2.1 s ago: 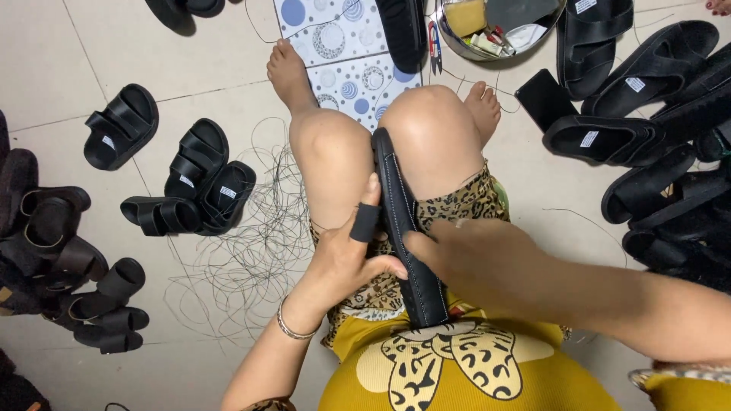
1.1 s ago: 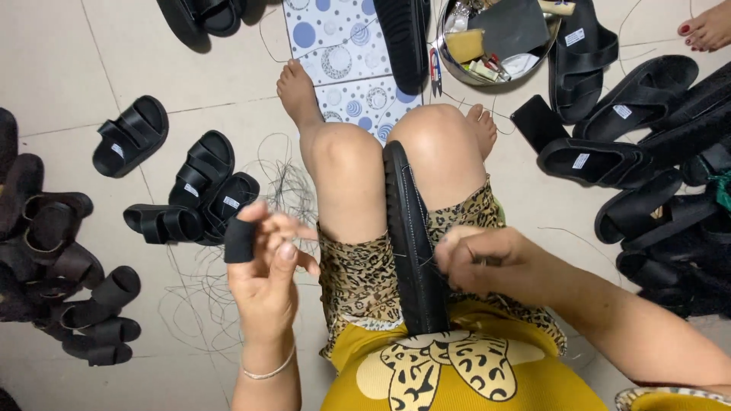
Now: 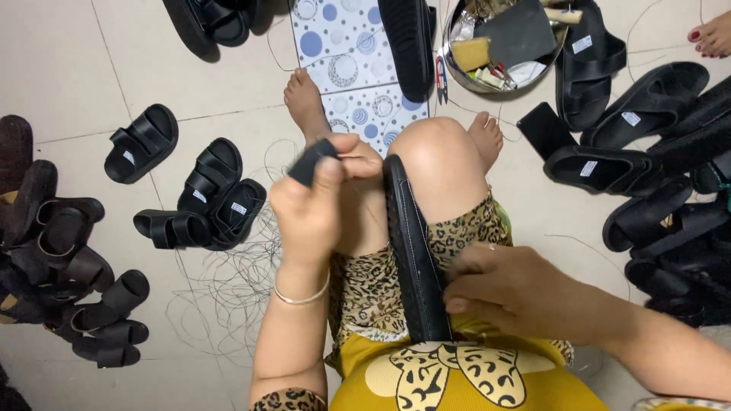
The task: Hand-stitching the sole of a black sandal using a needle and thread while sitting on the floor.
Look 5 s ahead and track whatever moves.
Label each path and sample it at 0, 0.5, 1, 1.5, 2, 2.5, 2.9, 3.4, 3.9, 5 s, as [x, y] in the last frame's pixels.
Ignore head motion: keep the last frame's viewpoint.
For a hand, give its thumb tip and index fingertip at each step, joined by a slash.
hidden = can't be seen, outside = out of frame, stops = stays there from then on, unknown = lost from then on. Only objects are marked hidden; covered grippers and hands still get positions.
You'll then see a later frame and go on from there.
stitching awl needle: [459, 269] [537, 185] [464, 245] [410, 244] [439, 253] [540, 298] [495, 287] hidden hidden hidden
long sewing thread: [400, 228] [367, 245] [383, 250] [398, 255] [413, 259] [418, 251] [414, 246] [427, 240] [421, 253] [361, 229]
left hand: [339, 162]/[350, 138] [237, 179]/[226, 171] [416, 292]/[391, 200] [413, 280]/[375, 184] [412, 271]/[415, 253] [357, 244]/[353, 217] [375, 251]/[374, 230] [366, 271]/[344, 299] [357, 288]/[356, 302] [234, 167]/[229, 155]
right hand: [455, 310]/[450, 301] [521, 194]/[513, 147] [467, 272]/[428, 251] [412, 253]/[409, 238] [449, 253]/[424, 223] [516, 337]/[522, 340] [463, 310]/[469, 315] [715, 55]/[715, 60] [668, 97]/[678, 104] [507, 217]/[484, 176]

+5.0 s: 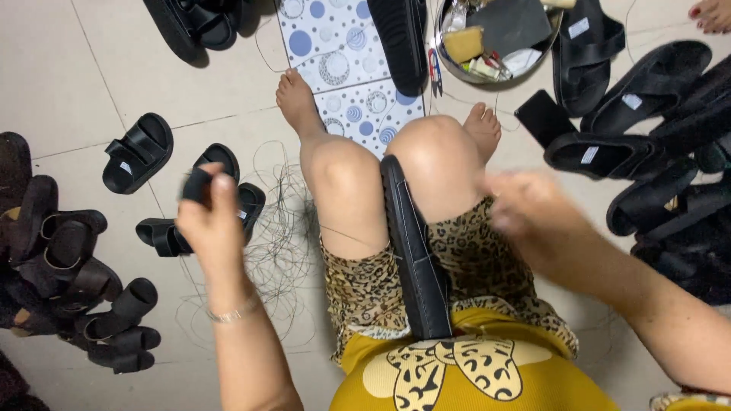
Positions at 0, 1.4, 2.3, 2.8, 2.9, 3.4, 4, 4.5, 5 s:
stitching awl needle: hidden [419, 256] [456, 239] [417, 252] [430, 251] [601, 196] [517, 209] hidden hidden
long sewing thread: [354, 237] [395, 255] [391, 255] [389, 255] [389, 255] [403, 256] [419, 244] [403, 246] [398, 245]
left hand: [224, 181]/[219, 169] [383, 259]/[388, 240] [412, 289]/[388, 206] [411, 276]/[381, 227] [384, 293]/[381, 272] [380, 259]/[376, 235] [373, 268]/[370, 237] [344, 252]/[340, 228] [315, 228]/[311, 210]
right hand: [500, 220]/[475, 179] [430, 261]/[411, 227] [473, 260]/[427, 244] [421, 259]/[410, 242] [437, 257]/[421, 234] [584, 216]/[565, 169] [487, 228]/[493, 235] [469, 232]/[452, 210] [437, 238]/[439, 242]

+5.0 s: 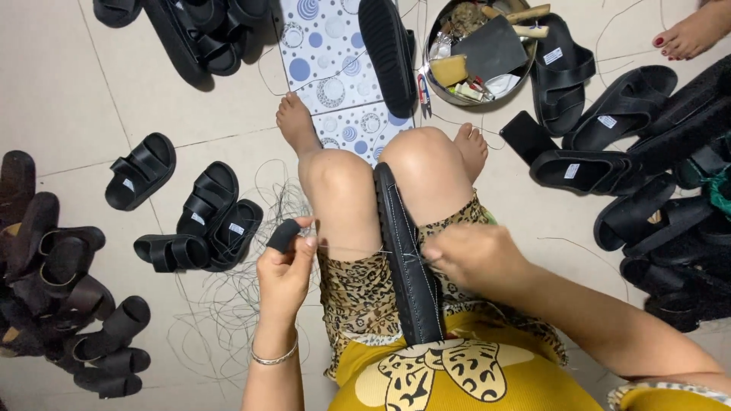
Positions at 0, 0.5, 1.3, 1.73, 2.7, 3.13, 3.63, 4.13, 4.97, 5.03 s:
stitching awl needle: hidden hidden [454, 234] [452, 236] [426, 249] [517, 231] hidden hidden [548, 161] [536, 170]
long sewing thread: [394, 253] [368, 249] [438, 247] [364, 255] [384, 258] [424, 246] [373, 247] [420, 251] [363, 240] [361, 237]
left hand: [314, 237]/[310, 219] [330, 260]/[331, 243] [404, 321]/[373, 337] [358, 266]/[330, 221] [385, 279]/[379, 258] [378, 255]/[380, 244] [321, 251]/[309, 227] [379, 300]/[391, 305] [244, 174]/[232, 180] [268, 186]/[250, 177]
right hand: [431, 247]/[434, 251] [624, 128]/[625, 111] [453, 220]/[473, 253] [461, 258]/[425, 241] [427, 254]/[415, 232] [520, 248]/[478, 225] [466, 281]/[460, 274] unknown

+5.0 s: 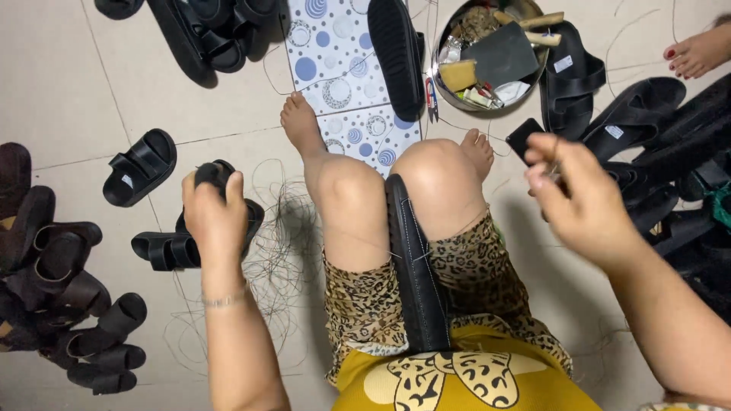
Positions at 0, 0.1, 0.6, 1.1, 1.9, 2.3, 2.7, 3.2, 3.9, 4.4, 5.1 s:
stitching awl needle: [553, 172] [541, 181] [454, 242] [418, 241] [460, 237] [439, 238] [441, 242] [432, 244] [445, 235] [448, 232] [427, 246]
long sewing thread: [365, 243] [365, 240] [378, 245] [392, 250] [392, 249] [392, 245] [394, 245] [391, 245] [389, 249] [389, 251] [395, 260]
left hand: [249, 172]/[237, 178] [273, 185]/[256, 175] [413, 283]/[394, 196] [403, 269]/[381, 219] [379, 241]/[372, 217] [376, 246]/[370, 222] [377, 247]/[372, 225] [381, 250]/[376, 231] [368, 254]/[361, 266] [405, 277]/[378, 205] [377, 270]/[370, 263]
right hand: [526, 186]/[522, 148] [509, 211]/[498, 173] [453, 253]/[426, 245] [419, 250]/[419, 230] [443, 246]/[441, 233] [417, 240]/[422, 243] [421, 240]/[427, 245] [414, 240]/[415, 243] [450, 239]/[430, 220] [444, 247]/[423, 236] [423, 253]/[424, 239]

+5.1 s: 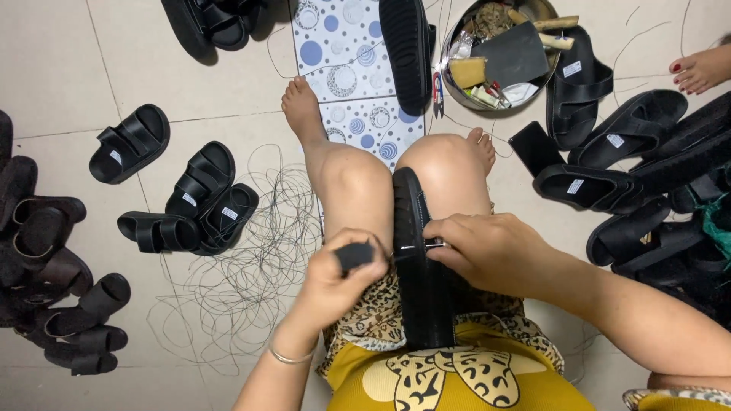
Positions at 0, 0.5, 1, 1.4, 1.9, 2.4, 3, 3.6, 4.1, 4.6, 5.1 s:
stitching awl needle: [433, 242] [532, 231] [504, 243] [479, 254] [468, 245] [709, 93] [581, 169] [472, 234] [462, 234] [426, 235] [438, 238]
long sewing thread: [399, 255] [436, 242] [396, 239] [401, 247] [401, 250] [425, 239] [432, 226] [399, 241] [468, 200] [468, 200] [399, 253]
left hand: [379, 265]/[372, 257] [375, 246]/[376, 224] [415, 287]/[411, 301] [449, 311]/[432, 319] [442, 289]/[440, 286] [384, 274]/[378, 295] [336, 109]/[358, 101] [365, 232]/[355, 180] [406, 277]/[399, 186] [419, 272]/[404, 176] [376, 266]/[378, 266]
right hand: [428, 249]/[430, 235] [539, 243]/[518, 214] [496, 233]/[499, 236] [451, 273]/[440, 279] [447, 263]/[426, 260] [670, 87]/[663, 81] [445, 288]/[443, 298] [470, 262]/[434, 231] [465, 257]/[429, 237] [431, 239]/[433, 228] [439, 247]/[429, 215]

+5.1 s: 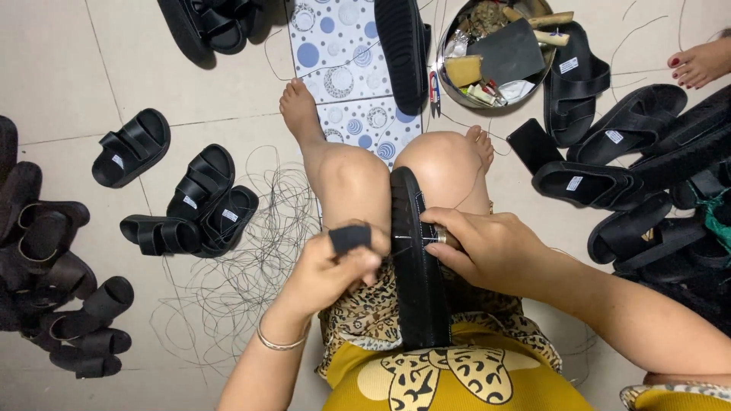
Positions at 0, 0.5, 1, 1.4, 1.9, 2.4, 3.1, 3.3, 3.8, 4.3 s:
stitching awl needle: [435, 236] [438, 234] [480, 225] [448, 227] [452, 231] [398, 236] [481, 284] [503, 227] [545, 230] hidden
long sewing thread: [394, 252] [398, 253] [398, 241] [390, 240] [391, 241] [384, 238] [385, 232] [385, 231] [419, 235] [417, 235]
left hand: [373, 266]/[375, 266] [392, 238]/[392, 246] [364, 232]/[352, 193] [395, 252]/[387, 212] [400, 254]/[385, 225] [392, 254]/[375, 222] [272, 228]/[266, 212] [255, 225]/[244, 208] [381, 255]/[385, 230] [379, 280]/[392, 285]
right hand: [437, 246]/[427, 214] [437, 245]/[427, 213] [499, 231]/[475, 213] [452, 241]/[424, 227] [465, 249]/[429, 232] [411, 242]/[421, 232] [470, 291]/[461, 286] [471, 255]/[457, 230] [460, 247]/[443, 219] [637, 126]/[646, 98]

